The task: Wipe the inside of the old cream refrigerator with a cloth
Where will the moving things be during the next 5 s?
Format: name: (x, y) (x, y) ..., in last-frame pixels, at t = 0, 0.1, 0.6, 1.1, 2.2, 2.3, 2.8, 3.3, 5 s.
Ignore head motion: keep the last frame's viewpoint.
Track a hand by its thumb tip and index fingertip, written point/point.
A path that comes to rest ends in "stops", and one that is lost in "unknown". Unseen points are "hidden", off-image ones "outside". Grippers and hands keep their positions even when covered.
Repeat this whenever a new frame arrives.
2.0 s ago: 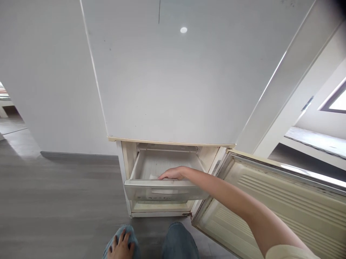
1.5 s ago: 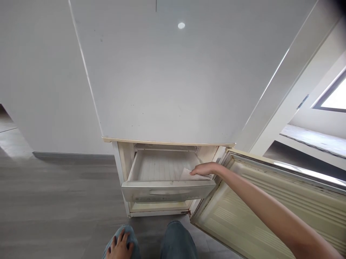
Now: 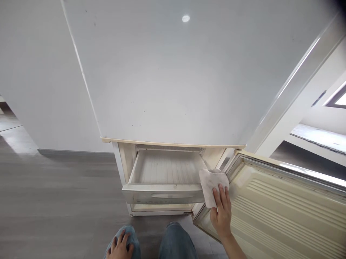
white cleaning cloth: (214, 186) (214, 188) (188, 190) (186, 180) (183, 161) (192, 172) (201, 165) (159, 162) (171, 173)
clear plastic freezer drawer: (169, 189) (169, 189) (169, 186) (166, 178) (169, 164) stops
left hand: (129, 244)/(129, 234) (130, 244)/(129, 234) (130, 248)/(130, 237) stops
right hand: (214, 203)/(214, 190) (211, 207)/(213, 194) (181, 205)/(178, 197) (178, 196)/(177, 188) (184, 172)/(183, 163) (198, 175)/(195, 171) (194, 172)/(201, 162) (148, 170)/(148, 159) (171, 182)/(164, 173)

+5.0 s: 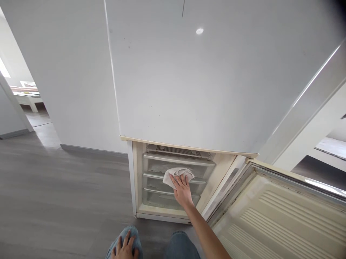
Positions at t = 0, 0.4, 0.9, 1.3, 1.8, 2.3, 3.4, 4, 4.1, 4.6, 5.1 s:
white cleaning cloth: (178, 176) (203, 179) (207, 178) (195, 183) (167, 181) (152, 170) hidden (177, 191) (177, 193) (178, 223) (181, 234)
clear plastic freezer drawer: (172, 185) (172, 185) (172, 185) (172, 185) (172, 185) (172, 185) (172, 185) (173, 186) (174, 190) (175, 204) (176, 210)
left hand: (134, 249)/(135, 237) (134, 250)/(134, 238) (134, 250)/(134, 238) (134, 250)/(134, 237) (135, 249)/(135, 236) (136, 250)/(137, 238) (134, 249)/(134, 237) (134, 251)/(135, 239) (133, 252)/(135, 239) (135, 251)/(135, 237) (138, 245)/(144, 225)
right hand: (177, 186)/(171, 175) (197, 186)/(201, 176) (198, 180)/(206, 173) (185, 188)/(192, 179) (161, 191)/(160, 178) (149, 180)/(145, 169) unknown

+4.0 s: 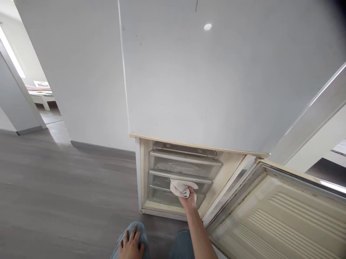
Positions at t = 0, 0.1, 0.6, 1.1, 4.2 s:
white cleaning cloth: (182, 189) (182, 191) (184, 220) (186, 231) (156, 178)
clear plastic freezer drawer: (180, 183) (180, 187) (181, 200) (181, 206) (181, 206)
left hand: (140, 243)/(141, 233) (139, 245)/(140, 232) (141, 243)/(141, 231) (144, 239)/(150, 219) (142, 235)/(144, 214)
right hand: (188, 186)/(184, 181) (188, 189)/(186, 185) (192, 213)/(188, 211) (194, 222)/(189, 224) (154, 169)/(152, 169)

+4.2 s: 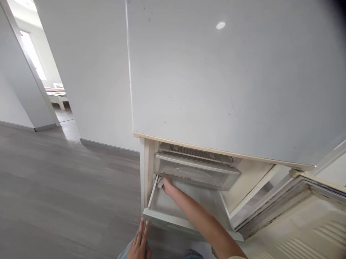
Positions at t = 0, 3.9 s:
white cleaning cloth: (161, 182) (173, 181)
right hand: (159, 172)/(157, 173) (167, 185)/(169, 179)

